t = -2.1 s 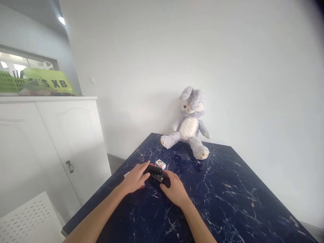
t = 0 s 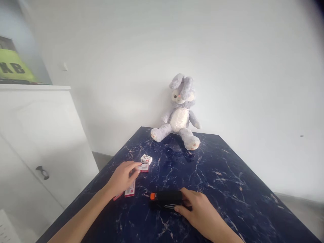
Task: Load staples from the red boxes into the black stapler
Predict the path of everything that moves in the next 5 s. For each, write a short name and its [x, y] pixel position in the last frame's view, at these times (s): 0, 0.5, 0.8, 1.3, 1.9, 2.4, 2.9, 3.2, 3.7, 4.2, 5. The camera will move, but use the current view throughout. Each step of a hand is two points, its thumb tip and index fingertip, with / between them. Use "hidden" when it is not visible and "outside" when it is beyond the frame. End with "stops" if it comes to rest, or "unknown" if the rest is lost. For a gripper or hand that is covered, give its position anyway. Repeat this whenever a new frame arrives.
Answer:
black stapler with orange button: [168, 199] [175, 204] [175, 205] [183, 208] [180, 202] [181, 201] [182, 200] [182, 201] [178, 201] [182, 199] [182, 199]
red and white staple box: [143, 167] [143, 167] [143, 168] [143, 180] [143, 201] [143, 201] [143, 201] [143, 201] [143, 201] [149, 185] [169, 209]
red and white staple box: [117, 196] [117, 196] [122, 191] [136, 236] [129, 229] stops
red and white staple box: [130, 189] [130, 187] [130, 186] [144, 227] [148, 239] outside stops
small white printed box: [146, 159] [146, 159] [148, 159] [161, 184] stops
left hand: [140, 171]/[144, 165] [149, 183]/[153, 178] [144, 164]/[147, 155] [156, 182]/[161, 178] [159, 189]/[164, 184] [159, 186]/[162, 180] [159, 187]/[159, 182] [159, 188]/[155, 187] [152, 191]/[153, 179] [149, 198]/[148, 187] [163, 203]/[167, 202]
right hand: [180, 206]/[183, 204] [182, 210]/[182, 205] [183, 209]/[183, 205] [186, 211]/[185, 206] [187, 206]/[189, 205] [187, 206]/[190, 206] [186, 205]/[190, 206] [186, 205]/[189, 205] [197, 208]/[204, 210] [197, 194]/[212, 210] [178, 219]/[173, 204]

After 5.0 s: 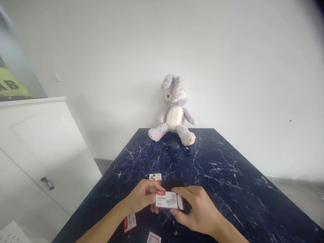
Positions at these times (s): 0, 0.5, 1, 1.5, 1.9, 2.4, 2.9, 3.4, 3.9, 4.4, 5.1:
red and white staple box: [167, 200] [158, 187] [162, 185] [162, 184] [159, 177] [159, 186] [158, 198] [163, 195] [161, 195] [163, 202] [168, 212]
silver strip of staples: hidden hidden hidden hidden hidden hidden [172, 195] [176, 189] [177, 192] [177, 196] [191, 174]
left hand: [162, 195]/[166, 194] [152, 177]/[155, 180] [156, 179]/[160, 178] [157, 178]/[161, 179] [153, 173]/[156, 174] [148, 185]/[156, 177] [150, 199]/[164, 180] [156, 196]/[163, 187] [155, 195]/[160, 191] [156, 204]/[164, 193] [159, 186]/[159, 191]
right hand: [175, 207]/[171, 195] [177, 200]/[174, 186] [179, 193]/[173, 188] [184, 180]/[186, 183] [185, 177]/[180, 175] [180, 184]/[172, 179] [173, 200]/[167, 194] [173, 193]/[169, 187] [173, 195]/[169, 195] [174, 202]/[173, 199] [189, 175]/[193, 179]

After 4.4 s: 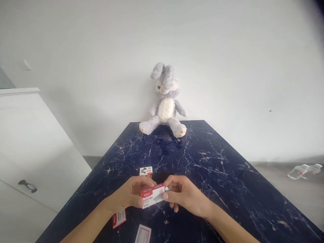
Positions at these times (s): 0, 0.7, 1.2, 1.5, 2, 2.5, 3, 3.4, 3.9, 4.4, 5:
black stapler with orange button: [161, 178] [161, 178] [159, 180] [154, 175] [157, 177] [158, 178] [157, 178] [157, 178] [154, 177] [163, 179] [165, 178]
red and white staple box: [153, 196] [159, 204] [159, 204] [159, 204] [159, 204] [159, 204] [159, 204] [159, 204] [159, 204] [159, 204] [154, 207]
silver strip of staples: [167, 188] [180, 166] [179, 164] [180, 165] [176, 172] [176, 178] [176, 179] [176, 179] hidden hidden hidden
left hand: [144, 200]/[153, 187] [149, 180]/[149, 185] [148, 184]/[153, 171] [144, 179]/[149, 167] [146, 181]/[150, 170] [146, 182]/[151, 171] [147, 182]/[151, 171] [144, 186]/[147, 169] [147, 187]/[150, 169] [155, 197]/[160, 175] [149, 217]/[158, 199]
right hand: [163, 195]/[163, 192] [179, 166]/[183, 170] [180, 162]/[179, 170] [181, 163]/[177, 162] [176, 172]/[173, 172] [176, 180]/[173, 178] [177, 181]/[173, 179] [187, 185]/[175, 167] [174, 189]/[168, 163] [173, 178]/[172, 158] [170, 177]/[172, 179]

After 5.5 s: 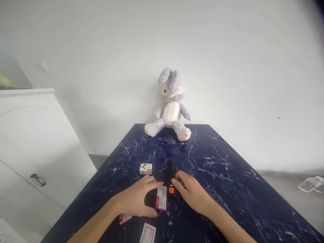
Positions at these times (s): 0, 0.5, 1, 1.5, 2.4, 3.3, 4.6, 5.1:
red and white staple box: [125, 219] [125, 219] [125, 219] [125, 219] [125, 219] [164, 186] stops
red and white staple box: [148, 234] [148, 234] [157, 198] [164, 189] [165, 192] stops
small white printed box: [146, 169] [146, 169] [146, 169] [146, 169] [146, 169] [146, 169] [161, 172] [163, 170]
left hand: [159, 218]/[165, 184] [155, 222]/[162, 186] [157, 216]/[162, 186] [163, 202]/[166, 164] [144, 208]/[149, 169] [167, 202]/[168, 167] [158, 174]/[162, 168] [158, 169]/[162, 162]

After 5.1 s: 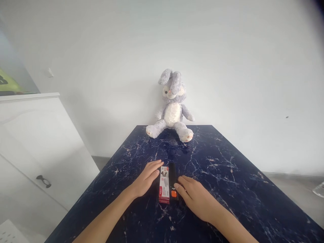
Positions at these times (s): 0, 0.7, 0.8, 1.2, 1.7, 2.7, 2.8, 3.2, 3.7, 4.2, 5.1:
black stapler with orange button: [173, 182] [175, 177] [179, 176] [223, 158] [241, 157] [240, 161] stops
red and white staple box: [164, 189] [166, 188] [170, 187] [216, 164] [230, 160] stops
red and white staple box: [164, 199] [165, 198] [170, 196] hidden hidden [234, 169] [234, 169] [234, 169] [234, 169] [234, 169] hidden
small white printed box: [165, 172] [166, 172] [170, 171] [212, 155] [225, 152] stops
left hand: [159, 171]/[164, 164] [166, 209]/[162, 163] [171, 205]/[166, 161] [224, 180]/[209, 146] [233, 168]/[222, 146] [205, 170]/[207, 179] [205, 170]/[207, 179] [205, 170]/[206, 178] [204, 168]/[206, 177] [207, 165]/[207, 173] [206, 163]/[199, 170]
right hand: [178, 183]/[180, 194] [175, 187]/[180, 188] [179, 184]/[184, 186] [225, 162]/[225, 167] [243, 157]/[245, 155] [204, 163]/[205, 175] [204, 163]/[204, 175] [203, 163]/[204, 175] [203, 161]/[205, 173] [204, 157]/[206, 169] [212, 155]/[214, 162]

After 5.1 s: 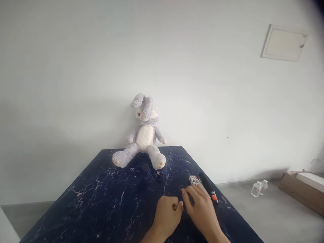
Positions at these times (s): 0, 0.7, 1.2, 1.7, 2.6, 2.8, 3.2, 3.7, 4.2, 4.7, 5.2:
black stapler with orange button: [209, 188] [206, 183] [206, 184] [193, 187] [78, 216] [82, 213] [84, 215] [81, 216] [84, 217] [85, 217] [84, 221]
red and white staple box: [202, 194] [202, 194] [201, 194] [189, 199] [72, 211] [68, 213] [69, 212] [63, 219] [67, 218] [68, 213] [62, 210]
small white printed box: [194, 180] [194, 180] [194, 181] [182, 185] [84, 197] [83, 199] stops
left hand: [180, 202]/[174, 214] [185, 212]/[177, 223] [187, 219]/[181, 232] [172, 229]/[170, 239] [67, 215]/[74, 205] [65, 215]/[75, 206] [66, 219]/[79, 205] [61, 237]/[75, 207] [61, 236]/[74, 204] [65, 219]/[73, 207] [53, 213]/[61, 205]
right hand: [185, 192]/[187, 199] [207, 186]/[206, 186] [207, 187]/[207, 185] [193, 190]/[192, 189] [89, 205]/[90, 203] [96, 210]/[97, 194] [99, 212]/[94, 205] [102, 210]/[95, 194] [105, 205]/[101, 192] [106, 199]/[101, 197] [107, 203]/[102, 208]

